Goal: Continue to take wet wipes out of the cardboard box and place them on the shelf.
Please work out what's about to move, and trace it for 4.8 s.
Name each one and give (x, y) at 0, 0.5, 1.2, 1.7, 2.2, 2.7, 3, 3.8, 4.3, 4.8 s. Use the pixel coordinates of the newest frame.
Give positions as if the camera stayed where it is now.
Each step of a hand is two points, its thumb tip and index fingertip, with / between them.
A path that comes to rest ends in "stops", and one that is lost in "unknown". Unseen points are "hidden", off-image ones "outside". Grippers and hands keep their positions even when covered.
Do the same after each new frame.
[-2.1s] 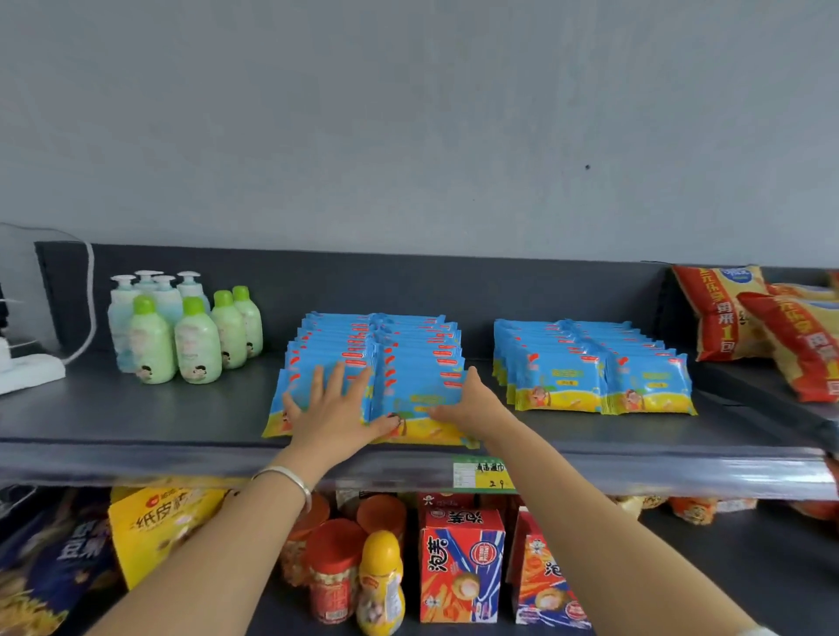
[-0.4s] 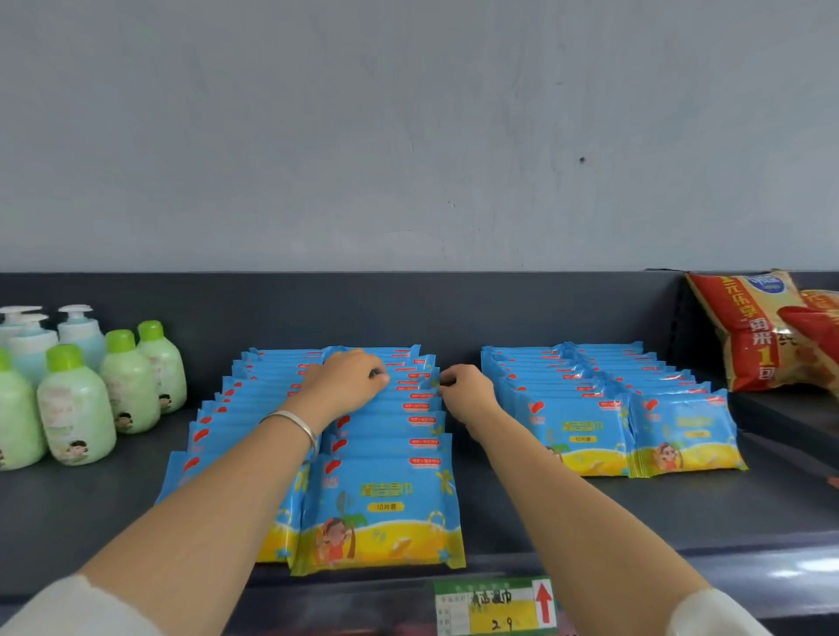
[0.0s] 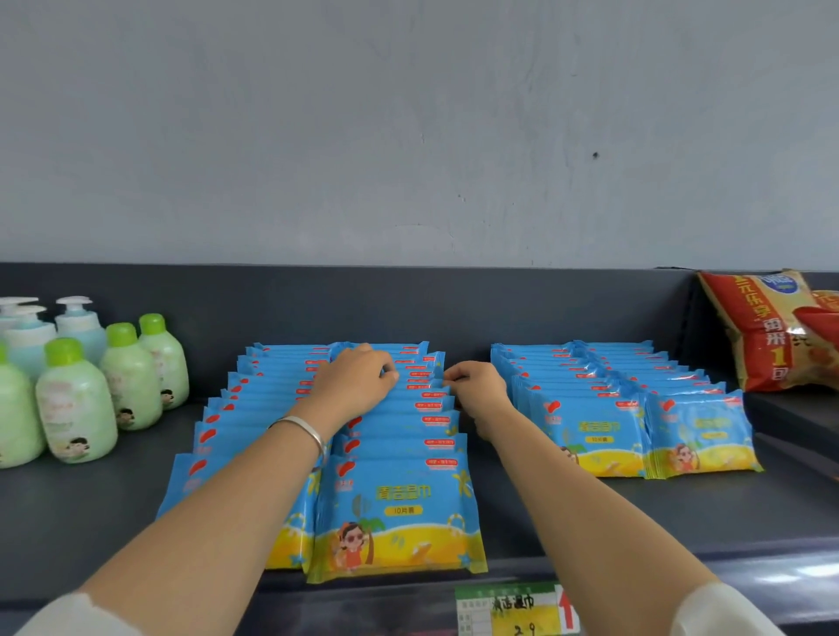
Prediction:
row of blue wet wipe packs: (397, 452) (398, 457) (401, 448) (404, 451) (398, 451) (383, 458) (370, 460) (379, 462) (388, 453) (379, 453)
row of blue wet wipe packs: (260, 446) (260, 446) (260, 446) (260, 446) (260, 446) (270, 445) (284, 444) stops
left hand: (393, 363)/(390, 374) (394, 350)/(395, 344) (392, 351)/(394, 356) (398, 352)/(396, 354) (372, 357)/(376, 351) (243, 397)/(227, 374) (245, 408)/(241, 398) (252, 403)/(256, 399) (258, 399)/(256, 388) (232, 395)/(229, 375)
right hand: (447, 381)/(441, 380) (459, 361)/(457, 347) (435, 349)/(435, 349) (425, 350)/(426, 350) (411, 355)/(404, 347) (345, 403)/(347, 377) (375, 402)/(403, 375) (387, 414)/(430, 388) (372, 407)/(414, 376) (273, 413)/(292, 373)

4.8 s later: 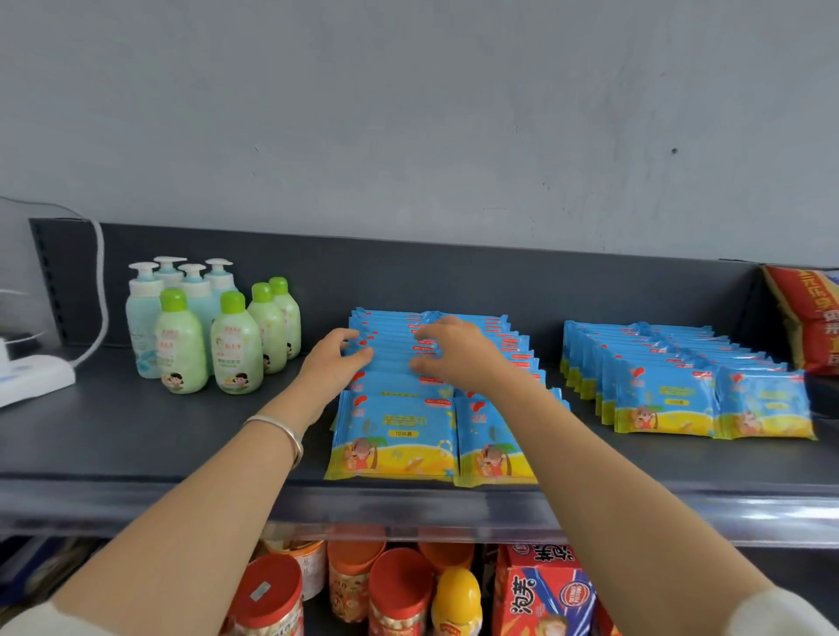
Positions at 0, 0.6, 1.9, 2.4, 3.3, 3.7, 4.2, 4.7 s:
left hand: (372, 345)/(361, 330) (380, 450)/(376, 355) (463, 435)/(459, 366) (460, 391)/(443, 351) (449, 332)/(434, 310) (470, 335)/(458, 323) (465, 328)/(460, 318) (464, 325)/(458, 316)
right hand: (408, 361)/(414, 331) (373, 378)/(386, 343) (470, 395)/(508, 358) (475, 373)/(503, 350) (508, 342)/(517, 350) (504, 342)/(496, 350) (538, 344)/(530, 339) (508, 321)/(500, 324)

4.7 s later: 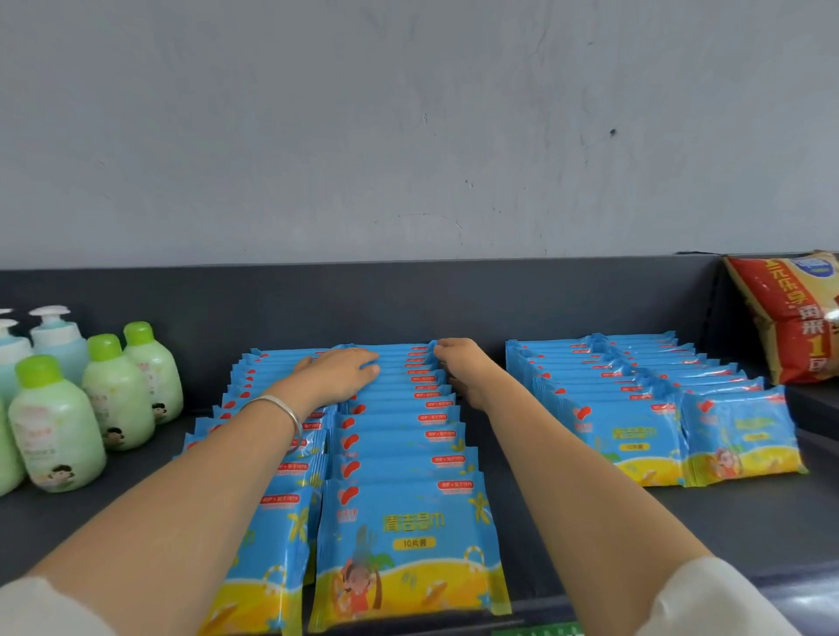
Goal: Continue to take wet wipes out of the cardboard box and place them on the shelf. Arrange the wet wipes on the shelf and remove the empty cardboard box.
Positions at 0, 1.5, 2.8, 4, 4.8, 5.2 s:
row of blue wet wipe packs: (404, 466) (392, 480) (397, 479) (397, 479) hidden hidden
row of blue wet wipe packs: (260, 472) (283, 456) (288, 429) (288, 429) hidden hidden
left hand: (377, 362)/(375, 348) (221, 426)/(207, 388) (317, 442)/(330, 420) (746, 496)/(739, 471) outside outside
right hand: (434, 349)/(428, 352) (415, 423)/(430, 410) (475, 439)/(481, 392) (832, 522)/(804, 475) outside outside

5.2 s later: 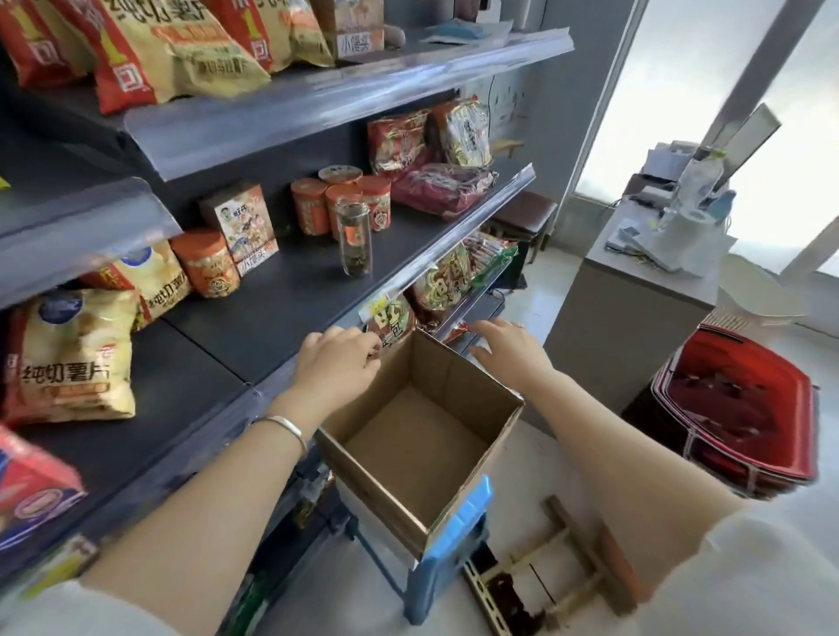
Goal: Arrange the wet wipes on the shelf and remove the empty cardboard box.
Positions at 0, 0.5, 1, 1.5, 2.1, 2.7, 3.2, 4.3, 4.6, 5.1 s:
open cardboard box: (417, 439) (417, 439) (419, 430) (423, 418) (568, 368) outside outside outside outside outside
left hand: (379, 351)/(380, 339) (395, 384)/(396, 373) (376, 454)/(343, 415) (368, 459)/(330, 416) (495, 355)/(484, 314) (823, 435)/outside outside outside outside outside
right hand: (474, 342)/(470, 324) (473, 367)/(471, 347) (479, 389)/(474, 357) (506, 378)/(492, 365) (704, 394)/(696, 376) outside outside unknown

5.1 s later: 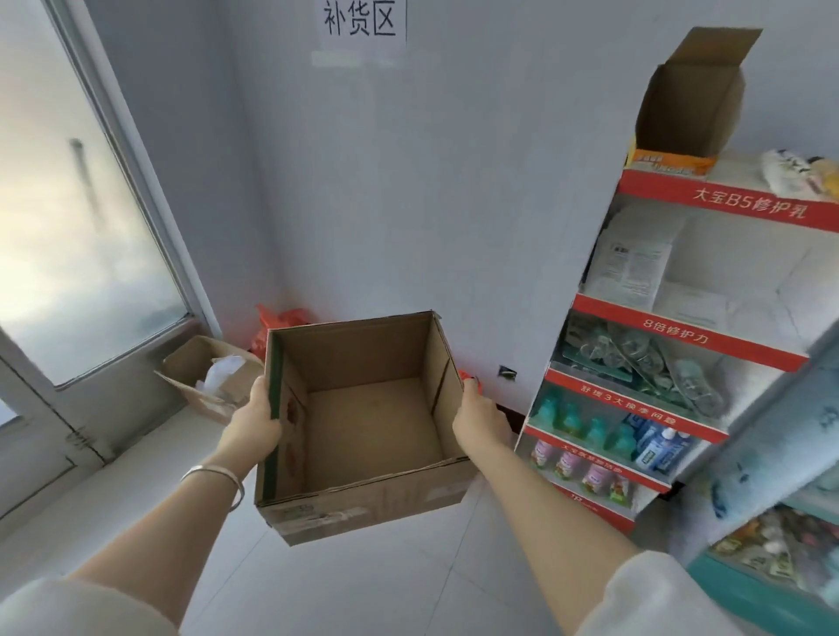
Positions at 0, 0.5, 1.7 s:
open cardboard box: (367, 422) (417, 334) (430, 342)
left hand: (274, 416)/(268, 374) (353, 330)/(355, 312) (380, 349)/(388, 333)
right hand: (471, 408)/(468, 385) (492, 330)/(493, 320) (465, 364)/(472, 355)

